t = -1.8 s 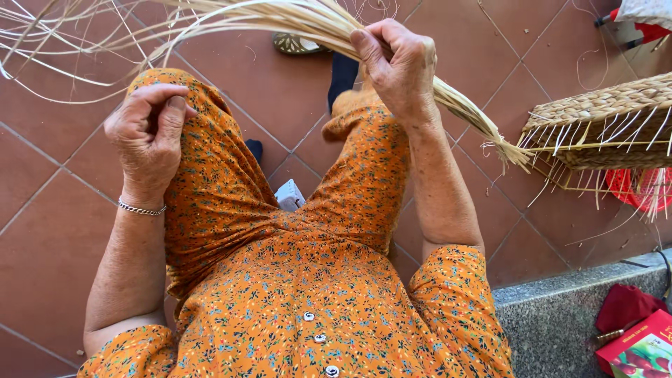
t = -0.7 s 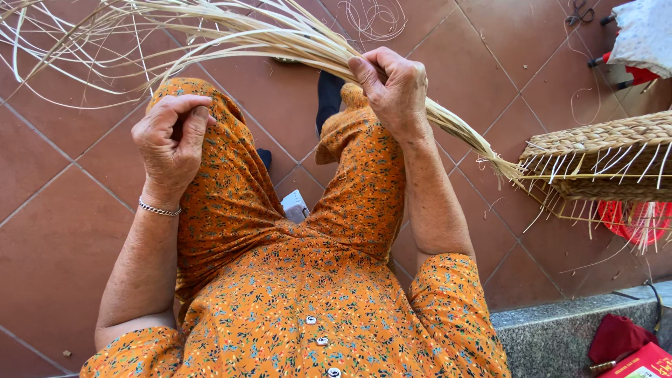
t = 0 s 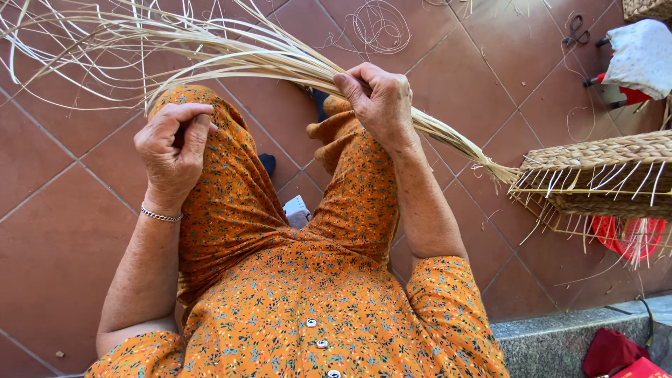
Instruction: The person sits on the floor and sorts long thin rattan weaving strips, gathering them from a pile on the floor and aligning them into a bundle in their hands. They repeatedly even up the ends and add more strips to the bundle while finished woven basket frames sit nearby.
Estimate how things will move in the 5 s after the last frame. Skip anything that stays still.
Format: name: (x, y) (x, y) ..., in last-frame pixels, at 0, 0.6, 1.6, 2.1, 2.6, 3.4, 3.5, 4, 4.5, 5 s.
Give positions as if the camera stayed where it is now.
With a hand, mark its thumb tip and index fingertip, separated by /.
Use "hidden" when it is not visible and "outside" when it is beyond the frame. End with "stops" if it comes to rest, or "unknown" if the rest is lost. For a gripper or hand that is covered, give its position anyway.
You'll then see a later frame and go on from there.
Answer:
bundle of long thin rattan strips: (307, 69) (298, 58) outside outside outside outside outside outside (304, 20) (302, 26)
left hand: (204, 114)/(206, 109) (276, 124)/(272, 87) outside outside outside outside outside outside outside (310, 8)/outside
right hand: (337, 76)/(344, 78) (347, 91)/(356, 94) (321, 18)/outside outside outside outside (290, 0)/outside (319, 2)/outside (342, 37)/outside (316, 31)/outside

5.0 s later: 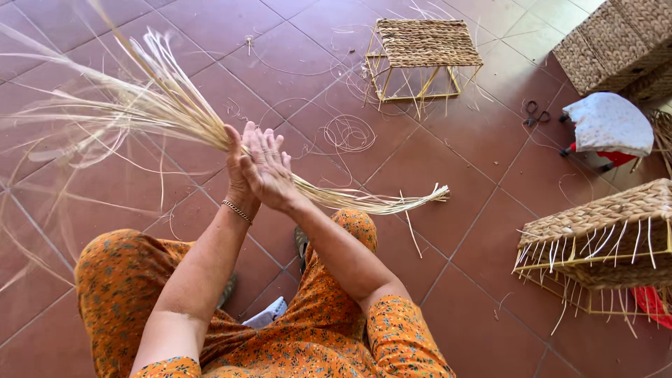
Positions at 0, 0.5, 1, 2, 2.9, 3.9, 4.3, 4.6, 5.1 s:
bundle of long thin rattan strips: (239, 149) (237, 153) (234, 144) (222, 133) (222, 133) (211, 135) (206, 141) (219, 137) (217, 139)
left hand: (233, 136)/(264, 122) (225, 137)/(261, 137) (223, 141)/(263, 126) (217, 115)/(255, 121) (171, 94)/(185, 94) (201, 120)/(238, 115) (195, 124)/(234, 119) (203, 125)/(244, 116) (201, 118)/(241, 124)
right hand: (249, 151)/(258, 125) (244, 147)/(259, 128) (245, 138)/(258, 124) (235, 130)/(240, 121) (257, 141)/(270, 148) (221, 137)/(237, 115) (214, 139)/(230, 124) (228, 131)/(243, 125) (219, 130)/(225, 124)

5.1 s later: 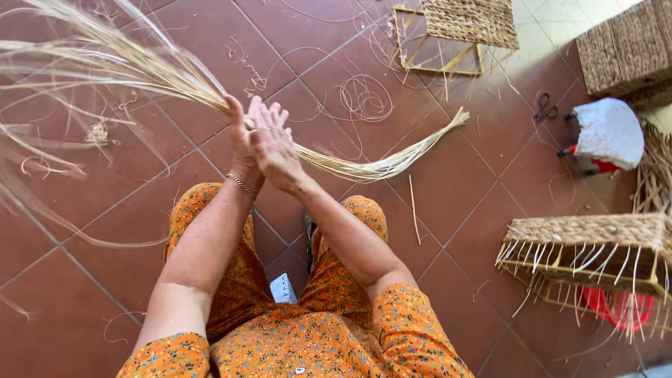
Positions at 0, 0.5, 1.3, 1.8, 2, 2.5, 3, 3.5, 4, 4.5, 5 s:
bundle of long thin rattan strips: (247, 121) (292, 97) (298, 115) (263, 130) (261, 122) (261, 113) (251, 118) (289, 114) (261, 136) (269, 147) (264, 157)
left hand: (234, 96)/(271, 100) (252, 79)/(256, 69) (241, 97)/(256, 71) (221, 70)/(231, 72) (242, 80)/(261, 69) (232, 74)/(261, 76) (239, 79)/(255, 72) (265, 97)/(256, 83) (230, 110)/(262, 95) (231, 100)/(254, 101) (225, 108)/(218, 105)
right hand: (255, 114)/(257, 102) (296, 106)/(307, 112) (307, 122)/(310, 130) (283, 142)/(291, 118) (267, 105)/(283, 77) (255, 88)/(264, 78) (243, 98)/(261, 76) (278, 96)/(277, 95) (254, 101)/(274, 81) (256, 99)/(272, 81) (240, 109)/(241, 102)

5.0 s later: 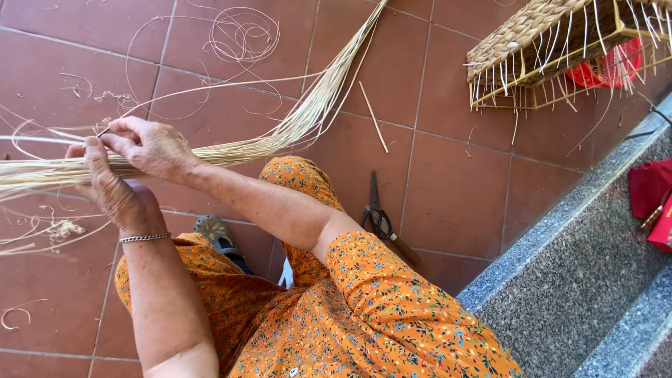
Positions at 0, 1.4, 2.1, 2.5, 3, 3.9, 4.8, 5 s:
bundle of long thin rattan strips: (173, 161) (152, 167) (192, 179) (204, 179) (155, 177) (166, 171) (182, 159) (180, 162)
left hand: (87, 145)/(83, 145) (77, 164)/(120, 114) (141, 173)/(169, 165) (180, 172)/(192, 169) (121, 156)/(117, 143) (161, 145)/(167, 140) (198, 135)/(196, 125) (204, 140)/(189, 121)
right hand: (100, 135)/(99, 126) (107, 166)/(96, 120) unknown

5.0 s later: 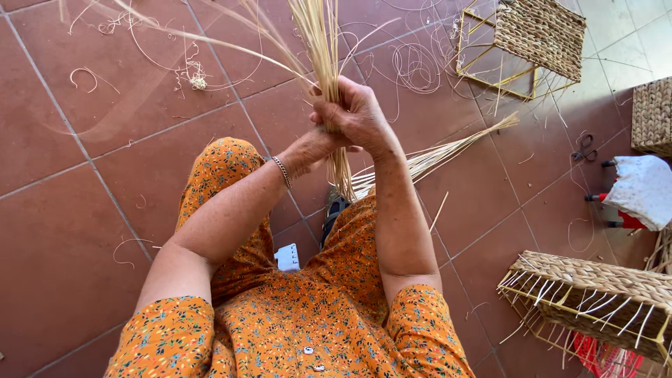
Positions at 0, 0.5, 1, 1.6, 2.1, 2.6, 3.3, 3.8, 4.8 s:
bundle of long thin rattan strips: (336, 131) (299, 111) (267, 136) (292, 151) (306, 149) (307, 138) (319, 113) (320, 116) (360, 135)
left hand: (362, 135)/(361, 114) (276, 42)/(266, 21) (204, 36)/(208, 36) (150, 37)/(179, 11) (240, 48)/(240, 44) (252, 30)/(262, 42) (304, 70)/(327, 61) (299, 63)/(328, 64) (188, 11)/(211, 16)
right hand: (316, 101)/(316, 90) (292, 114)/(296, 83) (251, 165)/(268, 103) (299, 151)/(294, 139) (322, 177)/(325, 177) (317, 168)/(342, 116) (321, 81)/(327, 60) (314, 87)/(320, 63) (344, 105)/(340, 110)

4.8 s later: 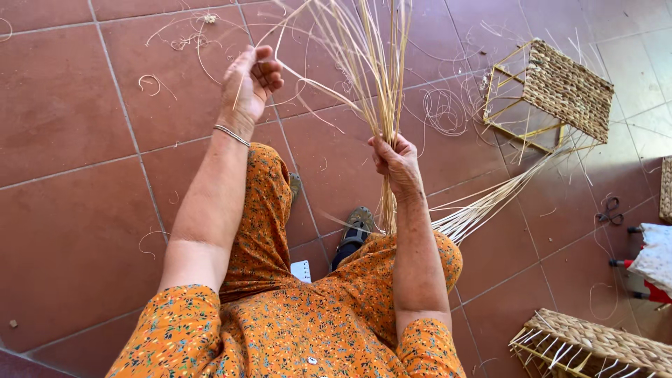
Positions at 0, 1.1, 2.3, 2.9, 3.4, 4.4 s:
bundle of long thin rattan strips: (388, 168) (401, 173) (404, 170) (413, 171) (427, 171) (420, 175)
left hand: (256, 42)/(274, 48) (265, 56)/(287, 58) (290, 64)/(291, 67) (275, 51)/(281, 63) (284, 78)/(297, 78) (273, 84)/(275, 66)
right hand: (377, 138)/(373, 143) (400, 139)/(394, 144) (400, 139)/(393, 144) (411, 138)/(404, 142) (428, 136)/(422, 141) (418, 144)/(411, 147)

